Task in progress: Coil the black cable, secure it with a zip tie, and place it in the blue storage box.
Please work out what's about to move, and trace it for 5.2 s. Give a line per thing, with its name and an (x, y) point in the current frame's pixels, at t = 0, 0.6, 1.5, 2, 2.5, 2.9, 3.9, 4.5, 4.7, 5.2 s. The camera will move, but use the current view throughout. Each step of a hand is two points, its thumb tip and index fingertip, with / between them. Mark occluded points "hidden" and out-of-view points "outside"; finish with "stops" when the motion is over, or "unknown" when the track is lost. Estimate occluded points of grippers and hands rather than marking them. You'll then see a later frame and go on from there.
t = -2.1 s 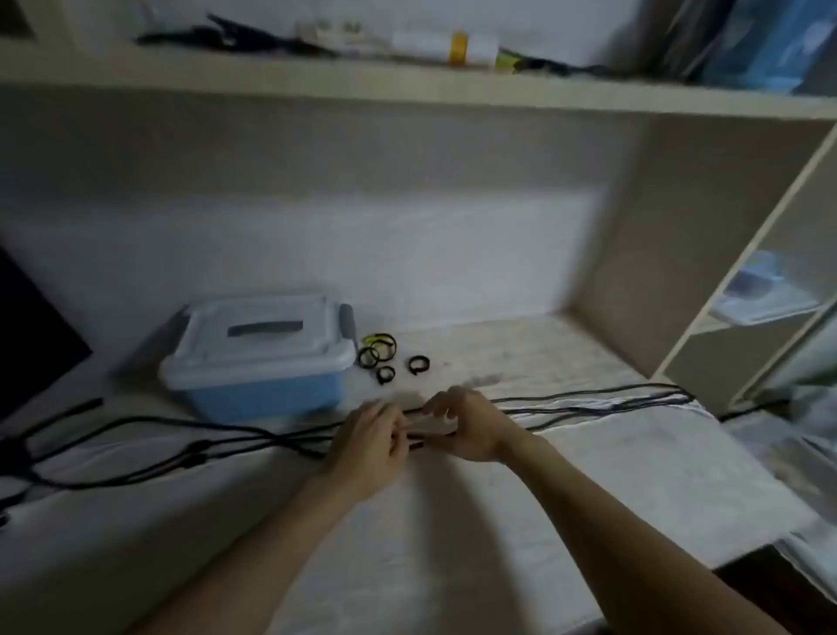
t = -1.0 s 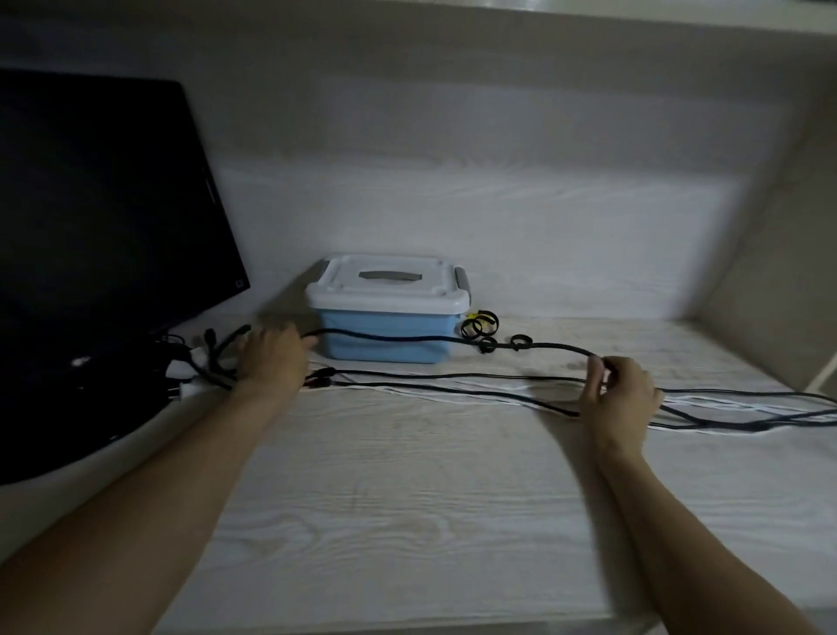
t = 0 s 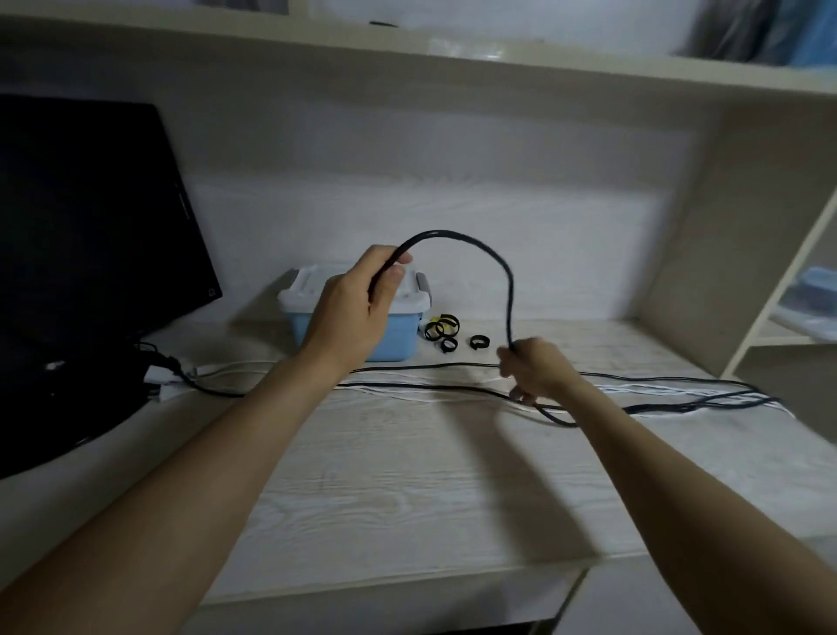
thick black HDMI cable: (504, 266) (556, 274) (517, 416) (504, 362) (492, 391) (479, 351) (398, 407) (412, 373) (403, 366) (408, 368)
left hand: (397, 263)/(406, 258) (351, 329)/(302, 354) (323, 428)/(314, 424) (313, 332)/(298, 360) (358, 324)/(367, 345) (361, 334)/(353, 357) (385, 358)/(396, 380) (406, 361)/(391, 389) (387, 350)/(381, 374) (391, 365)/(396, 381)
right hand: (501, 348)/(503, 371) (666, 262)/(679, 265) (651, 433)/(675, 428) (619, 396)/(645, 420) (504, 420)/(514, 394) (467, 340)/(496, 331) (392, 412)/(386, 409) (412, 366)/(421, 376) (433, 360)/(420, 368) (417, 361)/(420, 374)

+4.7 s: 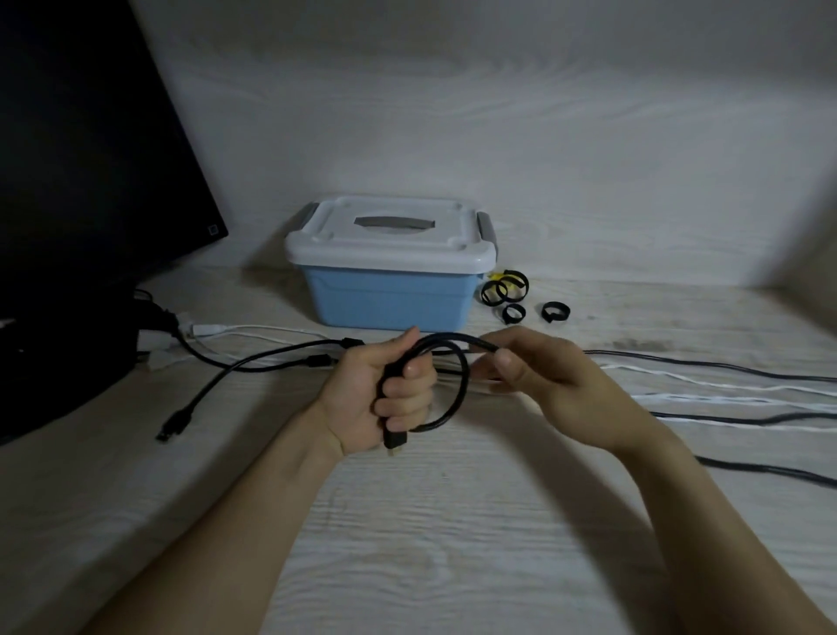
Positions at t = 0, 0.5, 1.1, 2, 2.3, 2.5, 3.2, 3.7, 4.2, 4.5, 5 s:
thick black HDMI cable: (451, 360) (459, 366) (418, 323) (446, 395) (469, 412) (460, 386) (462, 392) (400, 335) (386, 375) (428, 356) (448, 402)
left hand: (429, 335)/(418, 374) (434, 356)/(440, 386) (332, 321)/(333, 339) (452, 347)/(449, 402) (462, 367)/(433, 410) (430, 335)/(400, 372) (434, 334)/(427, 368) (334, 313)/(337, 342) (366, 315)/(368, 332) (455, 358)/(457, 372) (458, 390)/(414, 417)
right hand: (498, 354)/(476, 360) (474, 354)/(478, 381) (521, 351)/(523, 359) (438, 420)/(456, 390) (470, 385)/(494, 371) (504, 348)/(496, 384) (493, 333)/(477, 362) (495, 357)/(496, 353) (449, 433)/(428, 437) (435, 422)/(457, 397) (474, 422)/(502, 382)

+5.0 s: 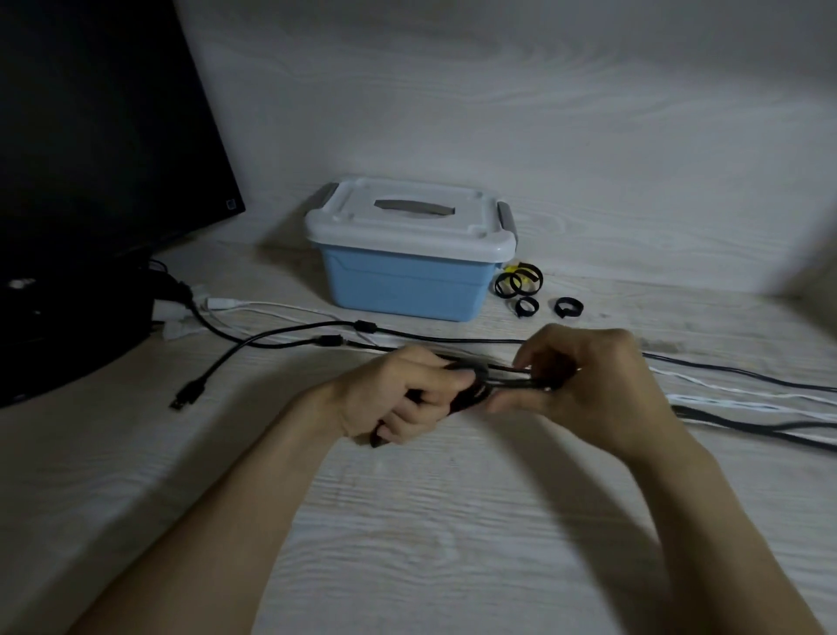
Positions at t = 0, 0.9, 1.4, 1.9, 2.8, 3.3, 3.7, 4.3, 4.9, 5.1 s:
thick black HDMI cable: (464, 386) (391, 306) (396, 342) (454, 359) (482, 412) (475, 399) (414, 319) (396, 342) (424, 340) (445, 366)
left hand: (476, 374)/(430, 398) (323, 277)/(324, 315) (379, 290)/(379, 300) (490, 374)/(481, 402) (477, 352)/(486, 401) (463, 336)/(442, 371) (362, 280)/(365, 310) (362, 285)/(390, 308) (491, 345)/(470, 383) (498, 355)/(450, 416)
right hand: (489, 407)/(518, 369) (543, 332)/(541, 333) (457, 418)/(466, 435) (455, 425)/(505, 381) (491, 350)/(512, 378) (506, 339)/(510, 379) (574, 322)/(592, 351) (454, 443)/(478, 443) (447, 419)/(456, 413) (454, 428)/(486, 403)

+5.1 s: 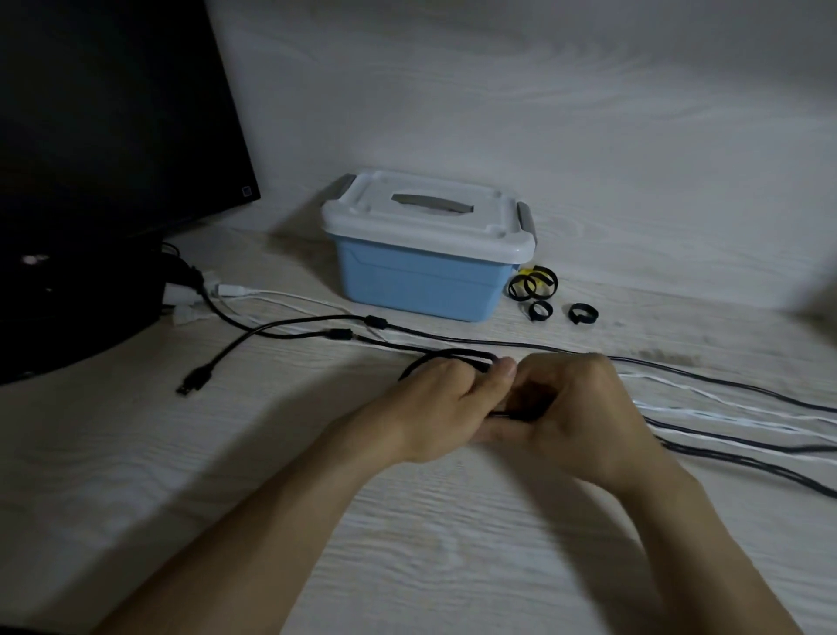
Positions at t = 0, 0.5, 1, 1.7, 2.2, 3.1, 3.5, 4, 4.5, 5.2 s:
thick black HDMI cable: (458, 367) (443, 376) (467, 386) (463, 368) (475, 380) (353, 326) (386, 310) (513, 380) (479, 385) (491, 409)
left hand: (514, 358)/(461, 418) (449, 305)/(417, 363) (445, 296)/(441, 366) (437, 298)/(427, 344) (463, 322)/(446, 362) (318, 297)/(353, 311) (439, 304)/(438, 327) (538, 378)/(490, 432) (464, 317)/(437, 371) (465, 350)/(490, 379)
right hand: (465, 431)/(498, 407) (552, 354)/(551, 355) (526, 335)/(482, 379) (546, 325)/(542, 355) (601, 306)/(600, 332) (488, 398)/(475, 387) (477, 408)/(431, 388) (499, 398)/(555, 391) (535, 322)/(493, 341) (521, 340)/(542, 363)

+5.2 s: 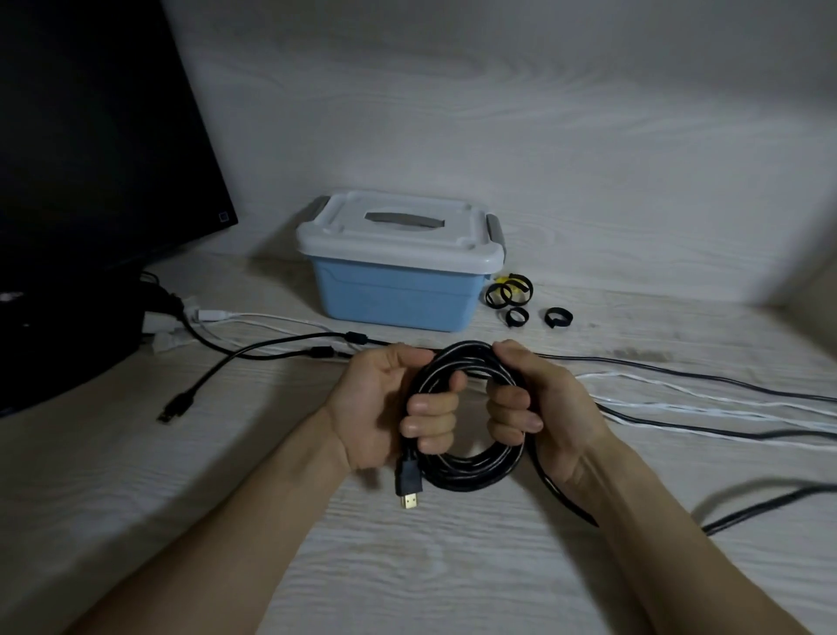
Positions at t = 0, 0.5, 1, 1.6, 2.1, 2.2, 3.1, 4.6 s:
thick black HDMI cable: (466, 415) (430, 362) (370, 348) (391, 333) (458, 385) (454, 385) (456, 390) (388, 332)
left hand: (438, 360)/(462, 387) (387, 306)/(383, 349) (313, 322)/(329, 337) (442, 336)/(442, 342) (471, 383)/(459, 419) (477, 387)/(459, 419) (420, 320)/(431, 360) (442, 329)/(430, 352)
right hand: (492, 347)/(512, 367) (497, 353)/(488, 365) (479, 414)/(479, 413) (431, 424)/(448, 404) (477, 422)/(529, 392) (489, 395)/(525, 382) (503, 326)/(472, 361) (418, 424)/(434, 410)

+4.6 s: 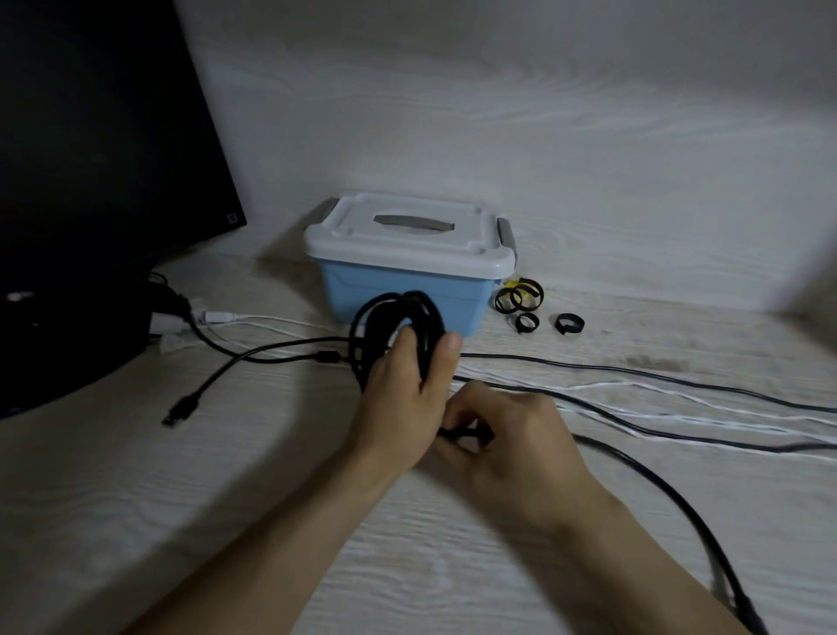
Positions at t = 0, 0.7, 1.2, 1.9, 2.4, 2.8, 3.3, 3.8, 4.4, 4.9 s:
thick black HDMI cable: (396, 338) (464, 378) (441, 374) (403, 352) (452, 373) (465, 391) (488, 449) (476, 440) (486, 441) (453, 402)
left hand: (452, 336)/(438, 359) (486, 393)/(474, 420) (404, 305)/(413, 350) (366, 289)/(390, 332) (476, 353)/(476, 381) (493, 364)/(492, 400) (485, 373)/(474, 407) (478, 369)/(481, 399) (484, 362)/(458, 410) (420, 326)/(417, 382)
right hand: (425, 433)/(442, 420) (509, 373)/(518, 360) (508, 370)/(510, 347) (451, 414)/(449, 401) (498, 360)/(500, 372) (488, 366)/(500, 359) (482, 393)/(478, 385) (526, 358)/(469, 395) (492, 343)/(521, 407) (541, 320)/(536, 318)

